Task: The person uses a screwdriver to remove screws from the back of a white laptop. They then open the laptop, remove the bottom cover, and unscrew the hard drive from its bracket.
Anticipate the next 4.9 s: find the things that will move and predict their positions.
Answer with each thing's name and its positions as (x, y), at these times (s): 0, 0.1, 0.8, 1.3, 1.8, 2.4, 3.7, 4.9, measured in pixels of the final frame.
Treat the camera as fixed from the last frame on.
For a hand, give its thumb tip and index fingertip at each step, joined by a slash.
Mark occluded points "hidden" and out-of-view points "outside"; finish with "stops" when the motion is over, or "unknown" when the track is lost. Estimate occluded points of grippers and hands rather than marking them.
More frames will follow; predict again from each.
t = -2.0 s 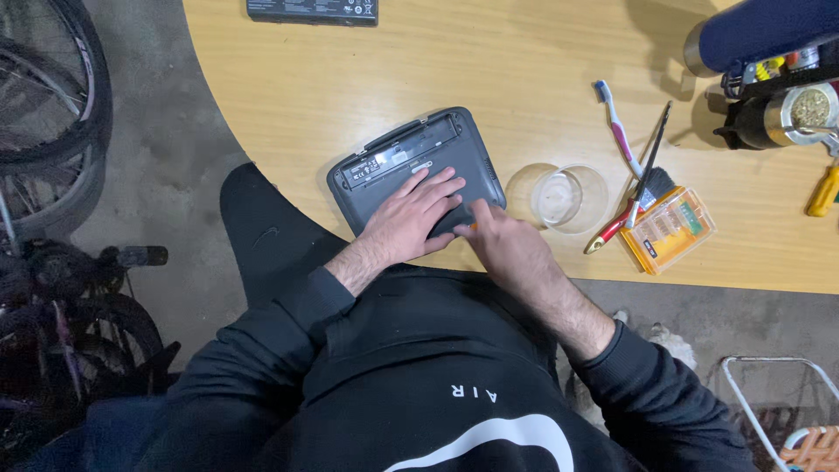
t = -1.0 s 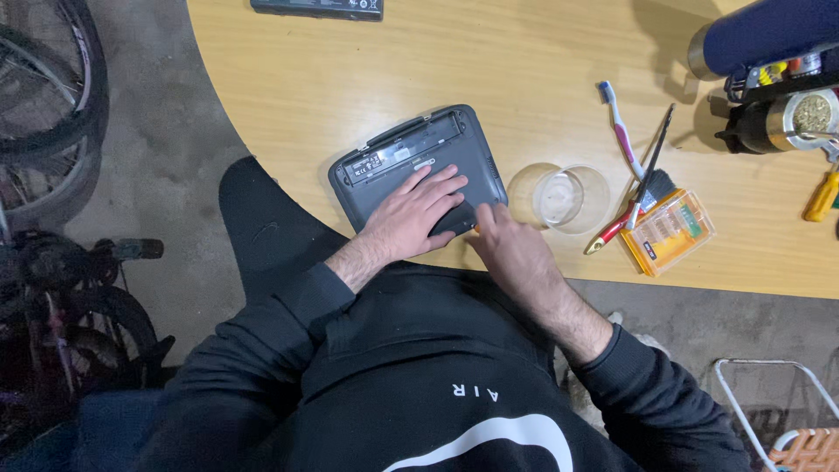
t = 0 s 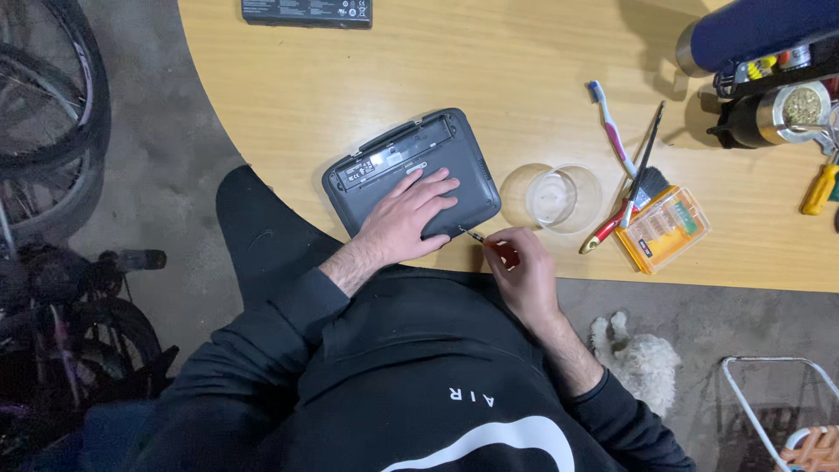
small dark gray laptop with white interior: (410, 182) (410, 182) (410, 182) (410, 182) (410, 182) (414, 185) (424, 172) (424, 172)
small red and orange screwdriver: (496, 248) (497, 248) (482, 246) (497, 262) (493, 261) (485, 252) (482, 233) hidden
left hand: (448, 238)/(454, 203) (452, 239)/(454, 206) (464, 232)/(465, 229) (549, 212)/(549, 207) (512, 208)/(509, 203) (394, 265)/(416, 213) (442, 254)/(441, 186) (443, 254)/(439, 186)
right hand: (485, 249)/(487, 240) (488, 247)/(492, 237) (481, 247)/(481, 240) (485, 257)/(487, 251) (486, 257)/(485, 250) (477, 257)/(487, 243) (474, 234)/(478, 233) (459, 233)/(470, 228)

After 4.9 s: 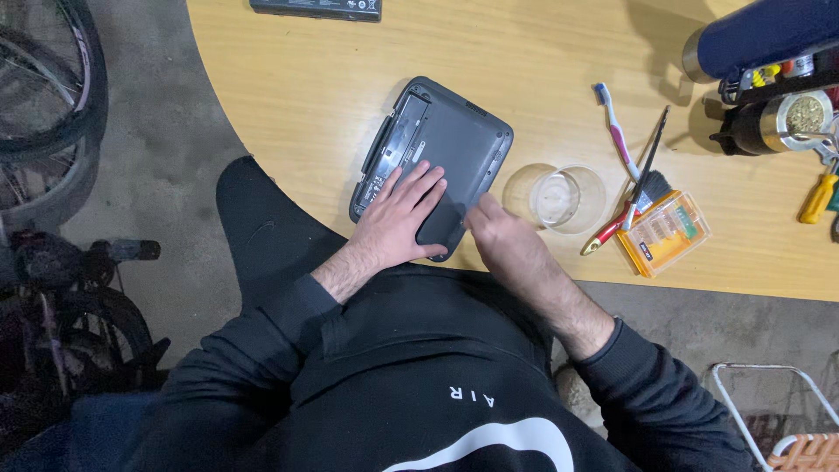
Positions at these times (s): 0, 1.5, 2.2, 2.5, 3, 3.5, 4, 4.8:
small red and orange screwdriver: hidden hidden hidden hidden (475, 220) (482, 223) (490, 225) (495, 235)
right hand: (464, 230)/(475, 225) (462, 231)/(467, 227) (465, 225)/(469, 224) (465, 228)/(469, 221) (458, 232)/(474, 216) (472, 225)/(476, 225) (482, 233)/(481, 224) (492, 237)/(490, 232)

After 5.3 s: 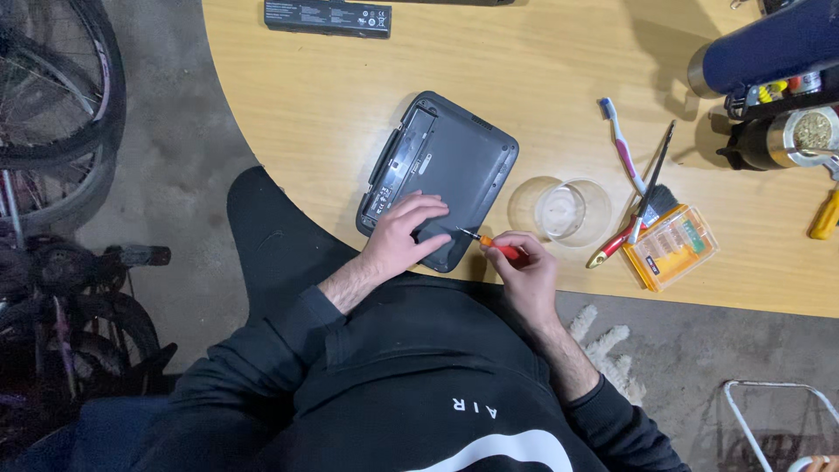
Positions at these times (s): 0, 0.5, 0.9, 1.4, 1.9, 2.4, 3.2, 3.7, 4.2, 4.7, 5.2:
small red and orange screwdriver: (494, 245) (485, 249) (488, 256) (489, 269) (492, 262) (506, 266) (496, 265) (483, 258) hidden hidden hidden
left hand: (450, 240)/(449, 211) (447, 234)/(449, 226) (449, 233)/(449, 230) (555, 230)/(553, 226) (477, 217)/(471, 216) (449, 266)/(471, 219) unknown
right hand: (490, 247)/(496, 241) (476, 253)/(486, 245) (487, 257)/(494, 256) (493, 270)/(498, 268) (500, 265)/(499, 265) (497, 265)/(500, 256) (491, 264)/(494, 263) (485, 260)/(503, 265) (474, 260)/(475, 258) (474, 258)/(488, 238) (488, 262)/(494, 258)

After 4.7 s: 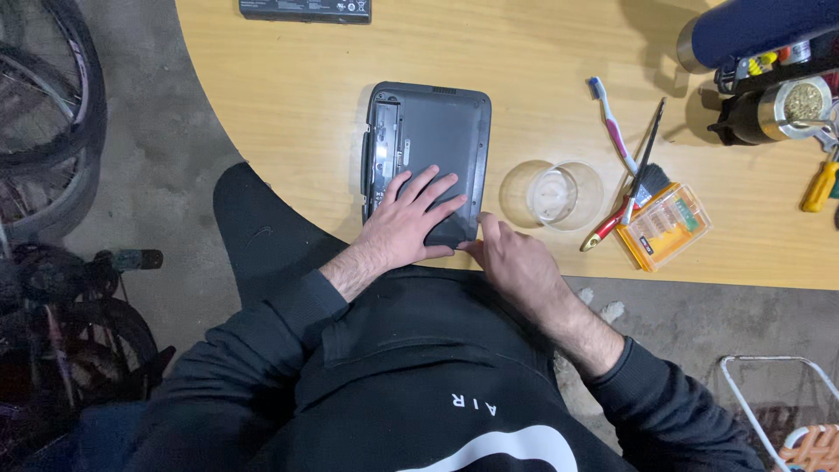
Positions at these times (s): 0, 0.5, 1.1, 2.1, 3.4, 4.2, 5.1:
small red and orange screwdriver: hidden hidden (478, 244) (477, 244) (493, 249) (496, 249) (478, 243)
right hand: (467, 244)/(480, 223) (481, 248)/(487, 244) (471, 254)/(481, 239) (478, 252)/(489, 236) (492, 253)/(486, 244) (496, 253)/(490, 243) (476, 255)/(470, 242)

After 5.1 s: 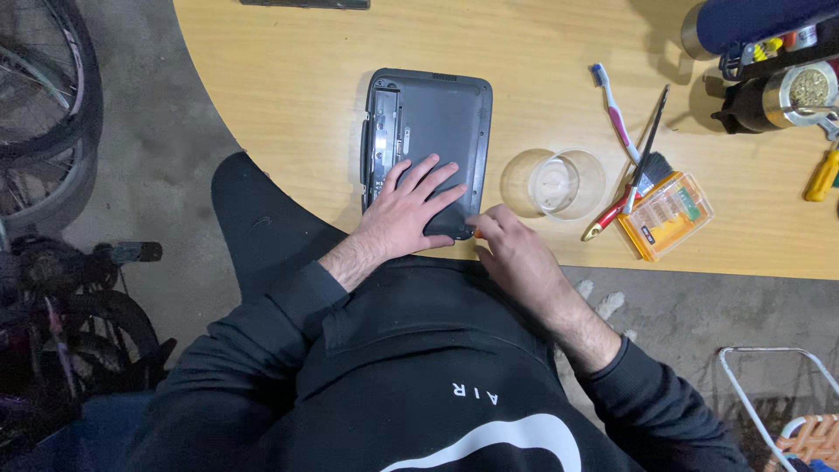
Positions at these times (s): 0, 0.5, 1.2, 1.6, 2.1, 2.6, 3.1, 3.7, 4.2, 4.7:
small dark gray laptop with white interior: (425, 155) (425, 155) (425, 155) (425, 155) (425, 155) (425, 155) (429, 155) (409, 160) (405, 171) (401, 167)
small red and orange screwdriver: (478, 233) (475, 227) (496, 239) (509, 239) (511, 240) (516, 260) (510, 251) (497, 235) (492, 214) (493, 198)
right hand: (477, 246)/(471, 233) (487, 242)/(481, 229) (489, 240)/(483, 233) (501, 242)/(507, 231) (500, 242)/(511, 239) (510, 260)/(516, 254) (502, 256)/(514, 256) (496, 242)/(494, 227) (485, 223)/(487, 209) (487, 207)/(487, 192)

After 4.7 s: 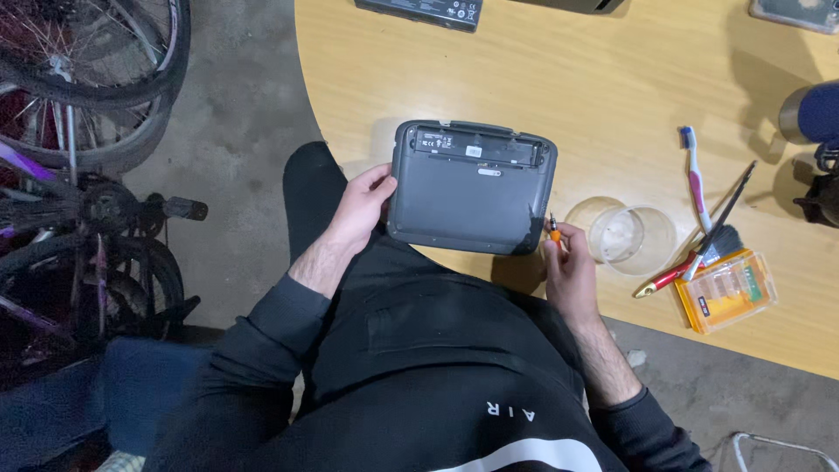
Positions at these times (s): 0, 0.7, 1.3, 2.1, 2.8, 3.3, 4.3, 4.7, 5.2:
small dark gray laptop with white interior: (469, 186) (462, 188) (449, 179) (549, 199) (469, 201) (468, 200) (469, 195) (482, 202) (487, 178)
small red and orange screwdriver: (556, 235) (559, 241) (537, 231) (551, 233) (565, 235) (554, 267) (526, 264) (515, 263) (516, 265)
left hand: (397, 178)/(401, 164) (391, 180)/(397, 163) (403, 193)/(389, 153) (501, 282)/(521, 198) (441, 270)/(495, 194) (448, 265)/(500, 209) (492, 163)/(500, 157) (515, 128)/(519, 126) (501, 111)/(524, 49)
right hand: (547, 242)/(551, 228) (553, 247)/(554, 233) (534, 236)/(541, 222) (602, 228)/(575, 210) (538, 220)/(559, 231) (516, 274)/(551, 274) (509, 256)/(537, 252) (496, 267)/(518, 262) (495, 267)/(518, 263)

